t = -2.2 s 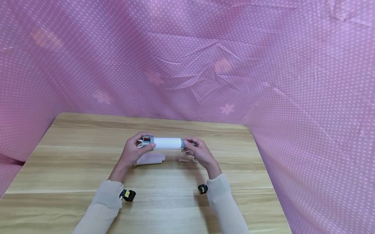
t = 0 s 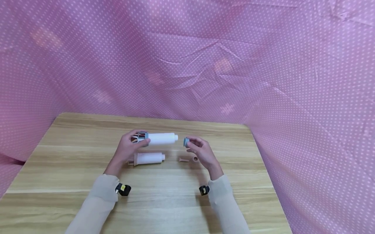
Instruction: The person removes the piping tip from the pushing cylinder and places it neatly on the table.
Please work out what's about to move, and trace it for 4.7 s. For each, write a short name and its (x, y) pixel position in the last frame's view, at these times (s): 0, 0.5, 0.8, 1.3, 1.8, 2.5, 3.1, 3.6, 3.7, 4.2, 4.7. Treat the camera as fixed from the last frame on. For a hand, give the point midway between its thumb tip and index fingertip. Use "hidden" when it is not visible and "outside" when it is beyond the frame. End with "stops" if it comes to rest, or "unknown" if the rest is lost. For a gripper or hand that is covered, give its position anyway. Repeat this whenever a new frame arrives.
blue screw ring: (186, 142) (187, 142) (186, 142) (187, 142) (189, 145) (186, 144) (179, 144) stops
left hand: (146, 136) (141, 133) (141, 133) (141, 134) (142, 137) (142, 133) (169, 143) (176, 145) stops
right hand: (185, 141) (185, 141) (185, 141) (185, 141) (187, 144) (184, 143) (178, 144) (177, 146) stops

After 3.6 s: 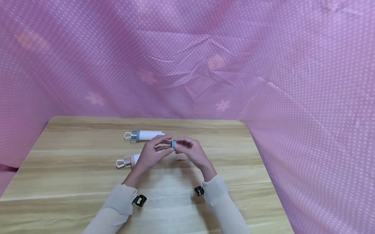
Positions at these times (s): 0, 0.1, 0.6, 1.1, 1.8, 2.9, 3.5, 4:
thin blue piping tip: hidden hidden hidden (177, 144) (178, 145) (175, 147) (170, 145) (170, 146)

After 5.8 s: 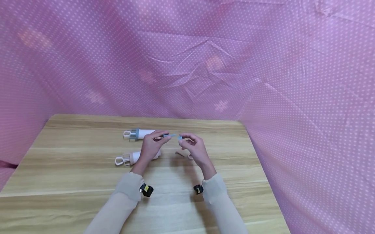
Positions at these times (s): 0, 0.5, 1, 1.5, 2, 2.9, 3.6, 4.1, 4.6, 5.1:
blue screw ring: (180, 138) (183, 137) (186, 134) (189, 135) (189, 136) stops
thin blue piping tip: (171, 136) (172, 136) (173, 135) (174, 133) (177, 134) (180, 137) stops
left hand: (167, 134) (169, 134) (170, 133) (171, 132) (173, 133) (174, 136) stops
right hand: (177, 138) (179, 137) (181, 133) (185, 135) (186, 135) (185, 137) stops

